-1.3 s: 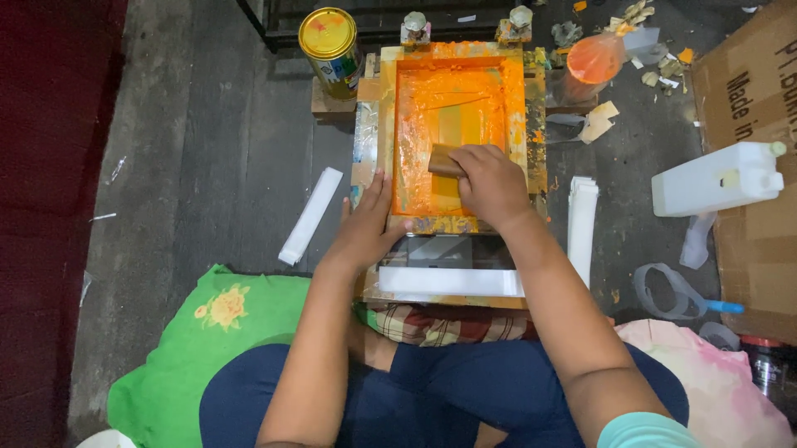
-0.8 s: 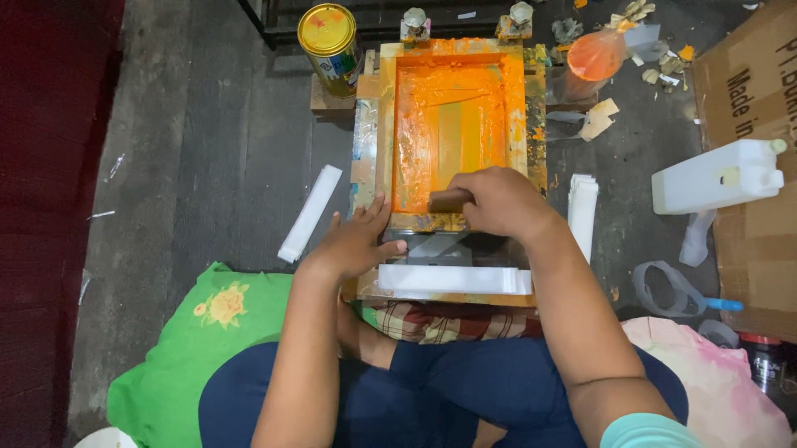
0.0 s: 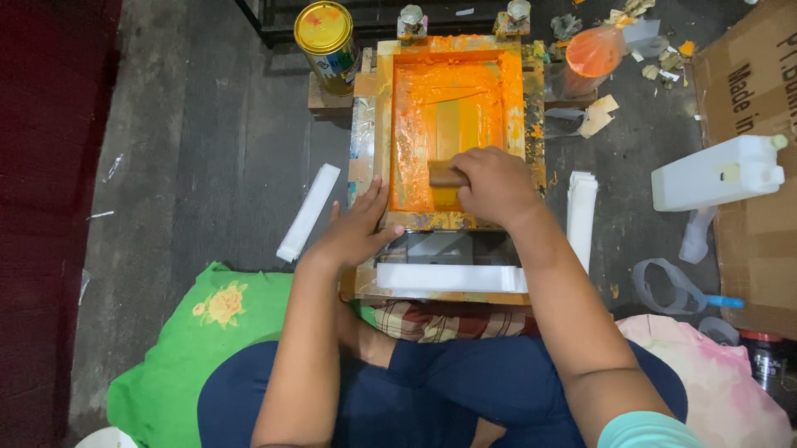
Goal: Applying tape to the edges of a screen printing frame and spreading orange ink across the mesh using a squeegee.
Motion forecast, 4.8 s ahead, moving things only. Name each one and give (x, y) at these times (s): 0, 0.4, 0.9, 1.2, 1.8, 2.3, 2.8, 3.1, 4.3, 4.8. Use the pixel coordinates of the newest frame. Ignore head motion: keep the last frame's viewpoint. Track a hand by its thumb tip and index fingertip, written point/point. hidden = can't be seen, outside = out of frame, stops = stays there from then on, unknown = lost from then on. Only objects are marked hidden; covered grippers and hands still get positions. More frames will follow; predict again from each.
wooden squeegee: (452, 174) (447, 191) (458, 155) (454, 191) (452, 147) (449, 171) (448, 170) (449, 150) (449, 153) (444, 203)
left hand: (406, 226)/(387, 187) (399, 234)/(384, 194) (406, 210)/(386, 168) (405, 244)/(386, 202) (405, 228)/(387, 183) (417, 239)/(392, 184) (420, 227)/(388, 174) (420, 231)/(384, 170) (411, 208)/(385, 165) (417, 243)/(387, 192)
right hand: (465, 187)/(453, 168) (464, 198)/(454, 189) (471, 172)/(460, 149) (474, 205)/(457, 187) (468, 161)/(457, 141) (460, 185)/(450, 166) (464, 177)/(453, 169) (466, 166)/(454, 146) (467, 167)/(452, 146) (464, 211)/(449, 203)

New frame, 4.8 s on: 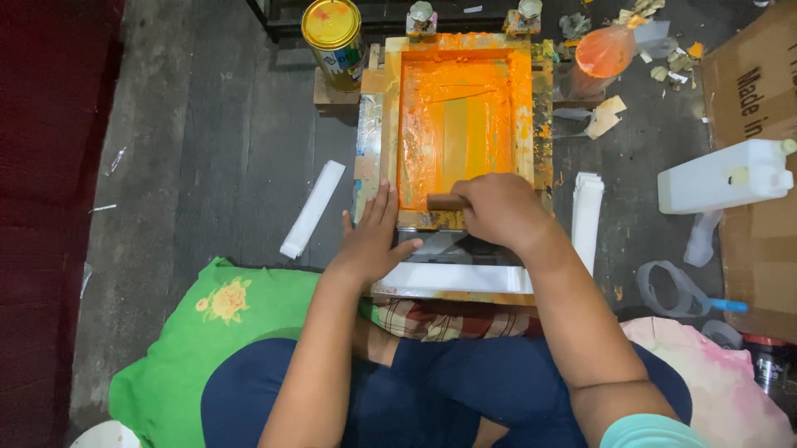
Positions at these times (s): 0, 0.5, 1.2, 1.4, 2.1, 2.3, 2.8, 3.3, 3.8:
wooden squeegee: (451, 202) (458, 148) (528, 236) (530, 209) (518, 206) (516, 211) (513, 207) (521, 203) (538, 181)
left hand: (423, 241)/(394, 190) (420, 212)/(394, 169) (427, 247)/(399, 200) (441, 259)/(401, 199) (386, 222)/(372, 206) (383, 219)/(373, 207) (384, 236)/(375, 209) (375, 241)/(371, 212) (453, 246)/(453, 211)
right hand: (471, 211)/(456, 202) (475, 165)/(461, 144) (546, 249)/(532, 229) (550, 221)/(537, 202) (515, 227)/(520, 194) (500, 238)/(512, 188) (492, 234)/(515, 176) (495, 228)/(523, 185) (499, 209)/(542, 183)

